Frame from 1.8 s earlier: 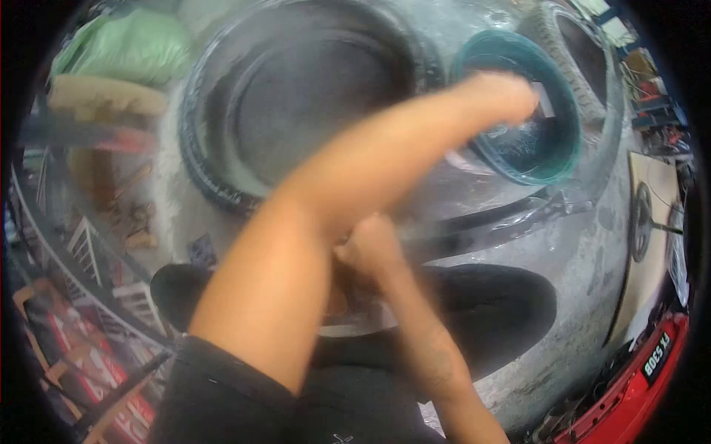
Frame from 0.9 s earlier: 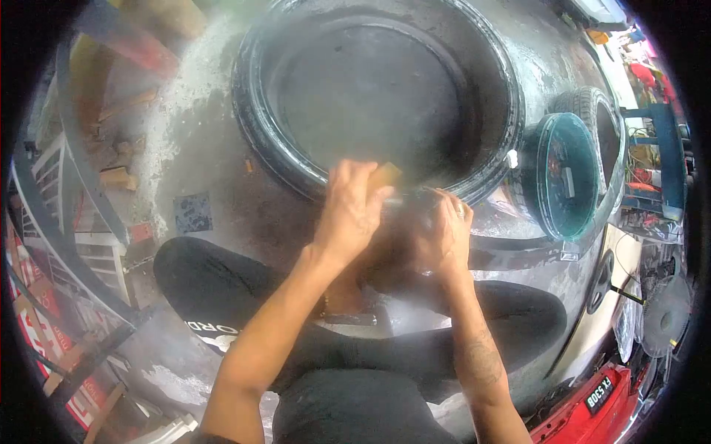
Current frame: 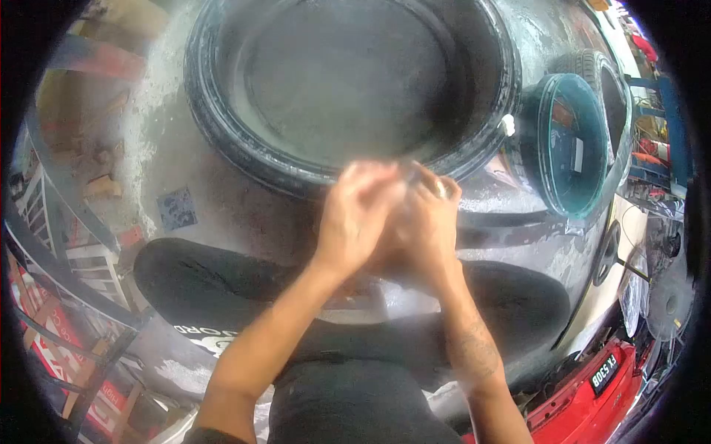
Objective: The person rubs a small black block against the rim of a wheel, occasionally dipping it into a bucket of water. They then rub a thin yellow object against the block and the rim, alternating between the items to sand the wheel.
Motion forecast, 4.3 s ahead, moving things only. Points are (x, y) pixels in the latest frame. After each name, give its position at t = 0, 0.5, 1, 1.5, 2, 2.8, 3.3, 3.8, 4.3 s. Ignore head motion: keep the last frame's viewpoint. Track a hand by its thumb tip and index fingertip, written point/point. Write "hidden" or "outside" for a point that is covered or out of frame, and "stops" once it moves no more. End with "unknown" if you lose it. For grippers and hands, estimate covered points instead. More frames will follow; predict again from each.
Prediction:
small yellow-backed sandpaper piece: (404, 173) (371, 165) (393, 187) (398, 178) (401, 170) (399, 166) (390, 185) (381, 204) (384, 203)
left hand: (398, 191)/(394, 169) (369, 182)/(360, 163) (386, 202)/(379, 185) (391, 190)/(386, 172) (395, 185)/(386, 168) (394, 176)/(385, 160) (366, 252)/(378, 194) (377, 216)/(373, 194) (386, 211)/(381, 189)

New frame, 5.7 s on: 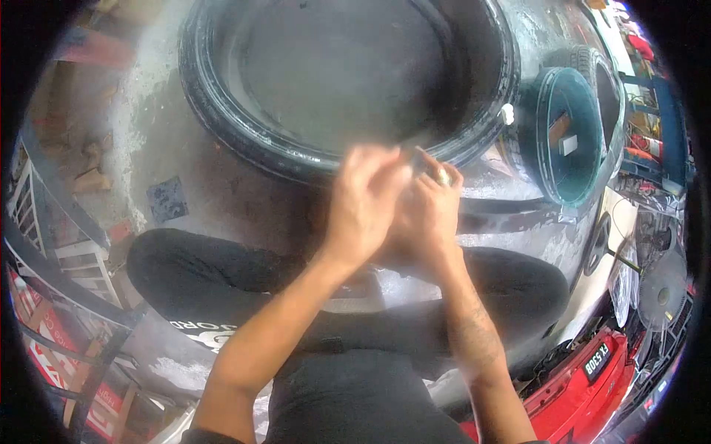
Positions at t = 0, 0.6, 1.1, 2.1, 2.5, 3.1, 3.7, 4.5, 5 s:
small yellow-backed sandpaper piece: (404, 159) (396, 165) (393, 161) (384, 155) (392, 114) (393, 97) (395, 114) (397, 144) (399, 114)
long black carbon-fibre spoiler strip: (505, 214) (505, 217) (508, 217) (505, 201) (505, 201) (509, 206) (525, 201) (512, 211) (504, 202)
left hand: (404, 173)/(395, 153) (391, 178)/(385, 164) (388, 168)/(378, 155) (382, 162)/(377, 137) (386, 125)/(383, 110) (392, 100)/(384, 93) (559, 152)/(557, 144) (396, 150)/(387, 126) (392, 126)/(390, 108)
right hand: (400, 200)/(398, 168) (400, 200)/(403, 178) (399, 199)/(398, 171) (390, 182)/(396, 151) (390, 189)/(396, 162) (387, 183)/(398, 166) (378, 180)/(390, 142) (389, 182)/(396, 158) (391, 188)/(395, 161)

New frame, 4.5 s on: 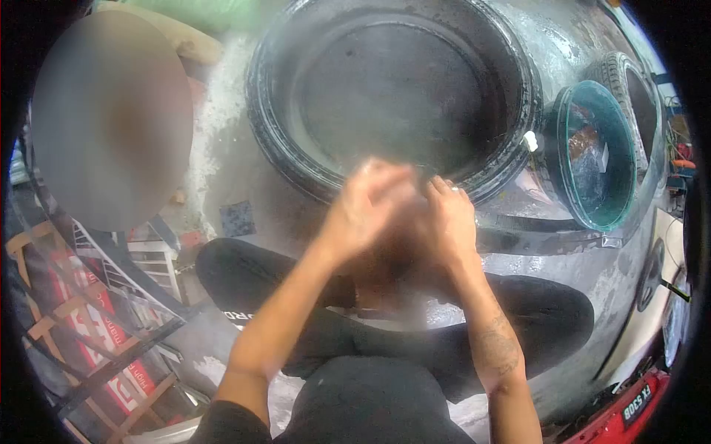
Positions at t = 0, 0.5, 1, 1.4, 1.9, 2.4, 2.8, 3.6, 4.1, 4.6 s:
small yellow-backed sandpaper piece: (413, 178) (420, 152) (376, 161) (401, 190) (358, 182) (359, 181) (400, 197) (457, 148) (412, 120) (410, 193)
long black carbon-fibre spoiler strip: (531, 235) (518, 226) (517, 221) (520, 220) (504, 224) (503, 218) (516, 221) (527, 230) (528, 233) (525, 227)
left hand: (410, 183)/(406, 163) (413, 163)/(414, 147) (375, 169)/(371, 156) (402, 200)/(401, 180) (357, 196)/(375, 168) (364, 189)/(353, 165) (402, 204)/(400, 187) (451, 159)/(451, 144) (414, 126)/(412, 118) (414, 191)/(412, 175)

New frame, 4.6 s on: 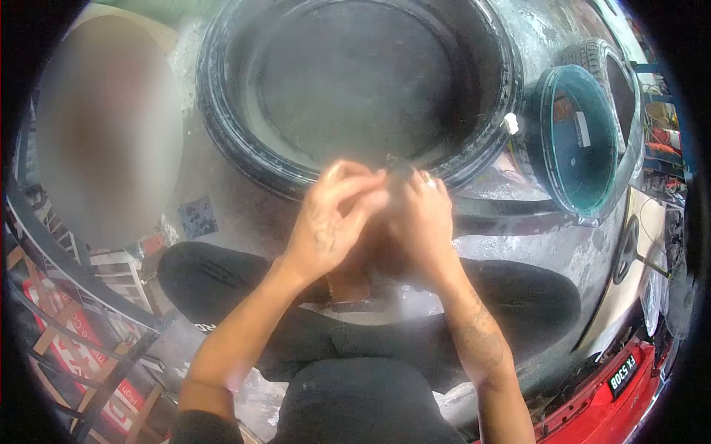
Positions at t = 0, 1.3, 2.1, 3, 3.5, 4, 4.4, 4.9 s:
small yellow-backed sandpaper piece: (383, 185) (449, 142) (605, 163) (426, 127) (386, 162) (369, 123) (383, 172) (350, 176)
long black carbon-fibre spoiler strip: (509, 215) (516, 227) (530, 224) (513, 222) (505, 216) (509, 230) (498, 239) (501, 225)
left hand: (389, 183)/(385, 164) (433, 163)/(433, 141) (604, 171)/(600, 151) (420, 140)/(416, 116) (378, 174)/(377, 148) (369, 130)/(365, 118) (377, 181)/(367, 161) (345, 186)/(345, 165)
right hand: (388, 206)/(395, 186) (392, 209)/(393, 185) (381, 200)/(387, 174) (390, 210)/(395, 173) (391, 215)/(396, 188) (391, 202)/(401, 182) (387, 192)/(401, 174) (388, 198)/(395, 183)

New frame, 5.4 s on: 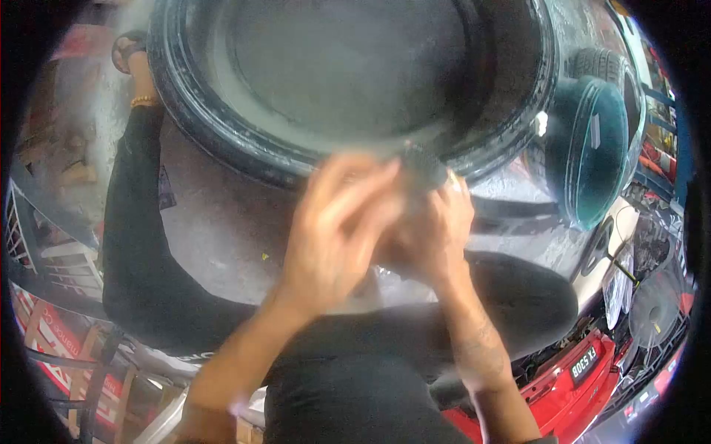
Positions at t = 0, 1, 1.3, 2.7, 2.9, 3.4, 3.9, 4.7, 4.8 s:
small yellow-backed sandpaper piece: (394, 183) (416, 164) (416, 160) (393, 212) (392, 225) (415, 172) (432, 168) (468, 104) (507, 78)
long black carbon-fibre spoiler strip: (515, 218) (519, 249) (524, 263) (518, 235) (515, 237) (519, 240) (517, 241) (527, 247) (526, 240)
left hand: (387, 208)/(389, 170) (403, 178)/(403, 147) (406, 173)/(402, 143) (388, 222)/(381, 194) (384, 237)/(385, 211) (406, 202)/(406, 168) (422, 186)/(423, 156) (465, 109)/(453, 93) (505, 85)/(492, 64)
right hand: (397, 222)/(406, 172) (410, 185)/(427, 161) (414, 195)/(421, 162) (397, 214)/(397, 178) (395, 215)/(397, 178) (397, 217)/(404, 179) (396, 215)/(404, 181) (394, 209)/(412, 184) (394, 214)/(421, 184)

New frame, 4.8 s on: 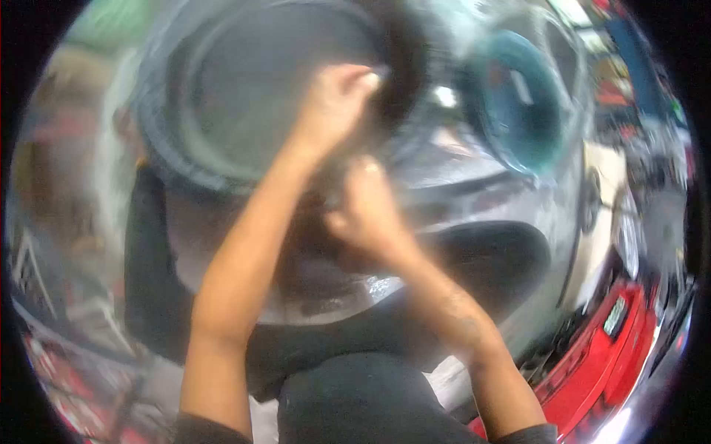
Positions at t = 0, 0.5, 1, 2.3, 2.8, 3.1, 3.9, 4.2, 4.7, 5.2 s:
small yellow-backed sandpaper piece: (378, 74) (407, 67) (440, 61) (346, 142) (317, 187) (311, 206) (329, 138) (316, 196) (318, 201) (247, 207)
long black carbon-fibre spoiler strip: (458, 196) (397, 174) (458, 201) (438, 186) (433, 185) (432, 184) (433, 188) (431, 187) (435, 185) (438, 202)
left hand: (374, 80)/(366, 69) (504, 133)/(500, 126) (447, 76)/(433, 60) (341, 155)/(340, 137) (319, 199)/(315, 178) (316, 205)/(313, 183) (323, 150)/(318, 135) (314, 208)/(306, 183) (322, 210)/(318, 185) (244, 217)/(242, 199)
right hand: (333, 210)/(347, 181) (324, 210)/(332, 180) (333, 205)/(340, 180) (340, 212)/(339, 181) (338, 215)/(328, 177) (338, 211)/(327, 178) (332, 208)/(328, 176) (335, 208)/(330, 179) (337, 216)/(332, 180) (336, 201)/(332, 169)

